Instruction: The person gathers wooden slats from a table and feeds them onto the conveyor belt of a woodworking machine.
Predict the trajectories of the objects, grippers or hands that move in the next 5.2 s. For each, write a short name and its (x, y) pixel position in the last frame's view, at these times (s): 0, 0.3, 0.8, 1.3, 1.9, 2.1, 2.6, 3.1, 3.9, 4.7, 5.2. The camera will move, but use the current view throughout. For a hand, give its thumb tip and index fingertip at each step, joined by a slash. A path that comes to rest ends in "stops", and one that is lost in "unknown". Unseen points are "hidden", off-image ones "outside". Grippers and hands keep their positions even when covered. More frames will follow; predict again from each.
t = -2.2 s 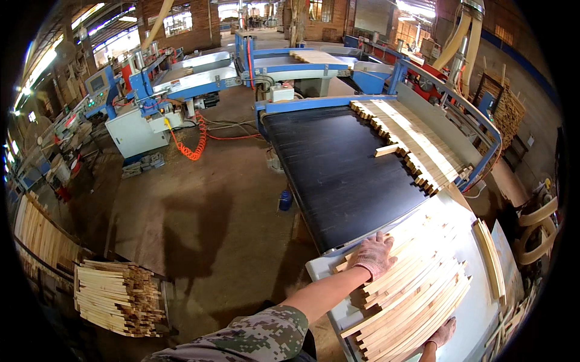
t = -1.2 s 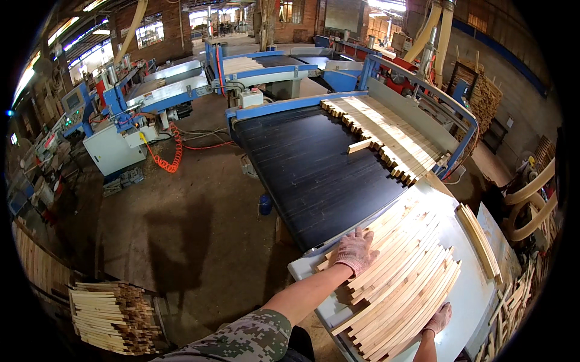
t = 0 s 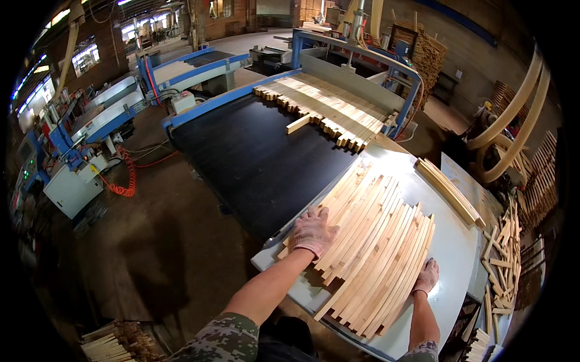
bunch of pale wooden slats: (367, 244) (368, 243) (366, 243) (367, 244) (367, 242) (366, 242) (376, 243) (390, 249) (353, 220) (317, 194) (315, 151)
left hand: (337, 227)/(323, 207) (336, 228)/(323, 208) (336, 228)/(322, 208) (334, 228)/(321, 207) (333, 228)/(321, 207) (332, 229)/(319, 208) (320, 232)/(314, 207) (310, 228)/(310, 205) (307, 224)/(299, 203) (277, 191)/(268, 172) (350, 192)/(356, 197)
right hand: (425, 262)/(432, 260) (425, 263)/(431, 260) (423, 264)/(431, 260) (421, 263)/(430, 260) (422, 263)/(430, 260) (422, 263)/(430, 260) (416, 262)/(425, 259) (416, 265)/(416, 266) (394, 259)/(398, 271) (334, 230)/(338, 227) (292, 285)/(296, 276)

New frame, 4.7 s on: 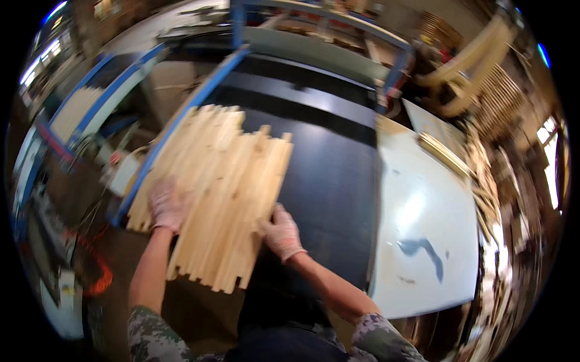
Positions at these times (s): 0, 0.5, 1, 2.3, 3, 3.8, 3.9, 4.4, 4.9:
bunch of pale wooden slats: (216, 192) (163, 144) stops
bunch of pale wooden slats: hidden outside outside outside outside outside outside outside (451, 334)
left hand: (186, 196)/(169, 179) (253, 174)/(265, 174) (315, 301)/(317, 300) (387, 334)/(382, 332) outside/(410, 361) outside outside outside/(403, 361) (437, 341)/(434, 334)
right hand: (259, 217)/(263, 211) (246, 290)/(247, 276) outside outside outside outside outside outside (442, 361)/(445, 356)

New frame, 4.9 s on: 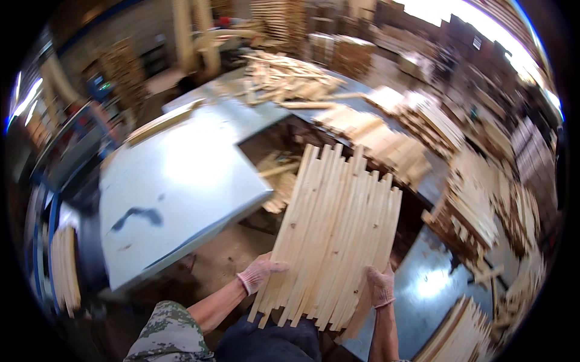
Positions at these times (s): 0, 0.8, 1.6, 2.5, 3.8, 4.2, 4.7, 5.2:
bunch of pale wooden slats: (332, 237) (159, 240) (106, 259) (109, 258) (86, 185) stops
left hand: (289, 266)/(293, 257) (118, 252)/(120, 256) (81, 266)/(78, 273) (80, 263)/(72, 262) unknown
right hand: (370, 268)/(375, 255) (162, 230)/(168, 219) (99, 247)/(112, 237) (98, 246)/(106, 242) (118, 253)/(119, 235) (113, 251)/(117, 235) (114, 287)/(112, 275) (239, 347)/(250, 344)

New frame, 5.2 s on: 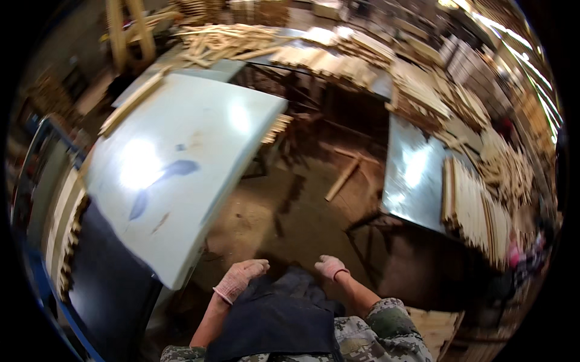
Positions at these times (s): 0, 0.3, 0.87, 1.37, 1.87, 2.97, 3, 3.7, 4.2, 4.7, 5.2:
bunch of mixed brown and pale slats: (344, 68) (344, 68) (344, 68) (344, 68) (344, 68) (358, 74) (358, 74) (356, 76) (353, 74) (351, 73) (357, 76)
left hand: (260, 267)/(266, 264) (301, 236)/(306, 237) (328, 160)/(330, 167) (332, 118)/(333, 125) (336, 95)/(333, 102) (333, 82)/(326, 80) (333, 82)/(326, 81) (333, 83)/(326, 82) (336, 81)/(327, 82) (330, 81)/(324, 84) (341, 85)/(337, 90)
right hand: (316, 267)/(321, 261) (348, 287)/(346, 287) (357, 248)/(357, 249) (355, 167)/(357, 172) (367, 103)/(369, 108) (363, 88)/(367, 92) (363, 88)/(367, 92) (372, 97)/(372, 100) (370, 96)/(371, 100) (371, 94)/(373, 99) (377, 94)/(379, 99)

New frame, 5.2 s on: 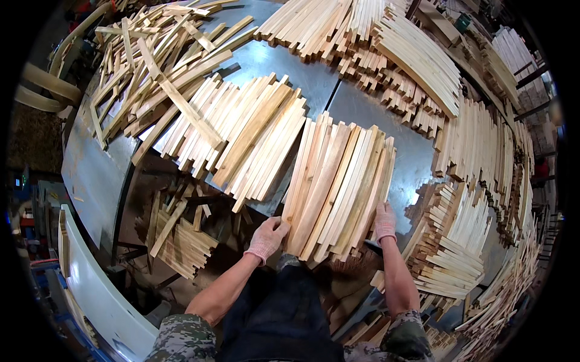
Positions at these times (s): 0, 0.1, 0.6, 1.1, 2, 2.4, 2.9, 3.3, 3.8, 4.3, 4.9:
bunch of mixed brown and pale slats: (337, 188) (337, 187) (337, 189) (341, 227) (340, 239) (310, 234) (160, 301) (147, 346) (126, 346) (115, 339) (113, 341)
single wide brown slat: hidden hidden hidden hidden hidden hidden hidden hidden (127, 333) (115, 327) (111, 330)
left hand: (286, 222)/(281, 222) (289, 218)/(285, 212) (291, 189)/(281, 174) (289, 222)/(283, 217) (296, 227)/(296, 232) (255, 241)/(266, 239) (148, 317)/(160, 305) (147, 353)/(156, 346) (129, 352)/(133, 346) (122, 343)/(121, 339) (116, 343)/(114, 340)
right hand: (379, 202)/(380, 204) (379, 202)/(381, 203) (379, 202)/(387, 189) (376, 248)/(388, 238) (373, 255)/(377, 247) (381, 230)/(383, 215) (193, 280)/(187, 256) (140, 319)/(137, 307) (120, 323)/(118, 311) (109, 324)/(109, 313) (107, 325)/(106, 315)

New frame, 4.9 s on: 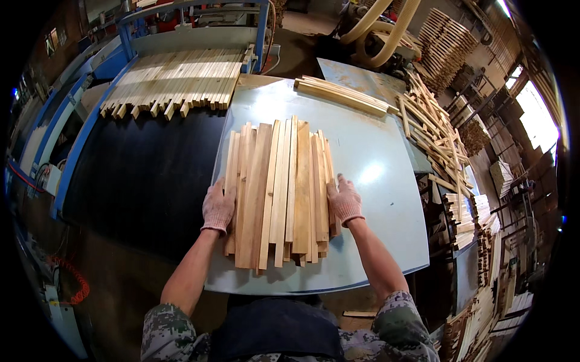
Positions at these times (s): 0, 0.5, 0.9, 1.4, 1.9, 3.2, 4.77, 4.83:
bunch of mixed brown and pale slats: (279, 192) (275, 190) (271, 193) (266, 195) (263, 193) (284, 187) (275, 188) (276, 187)
single wide brown slat: (302, 186) (303, 182) (305, 192) (298, 193) (303, 193) (354, 181) (356, 194) (356, 194)
left hand: (234, 187)/(224, 178) (259, 217)/(243, 193) (264, 215)/(249, 192) (270, 213)/(260, 189) (268, 210)/(259, 190) (275, 195)/(257, 160) (311, 260)/(301, 230) (313, 259)/(303, 229)
right hand: (330, 183)/(340, 180) (295, 244)/(307, 213) (304, 243)/(316, 209) (309, 253)/(305, 209) (318, 257)/(314, 214) (360, 237)/(353, 203) (294, 118)/(293, 108) (294, 115)/(296, 102)

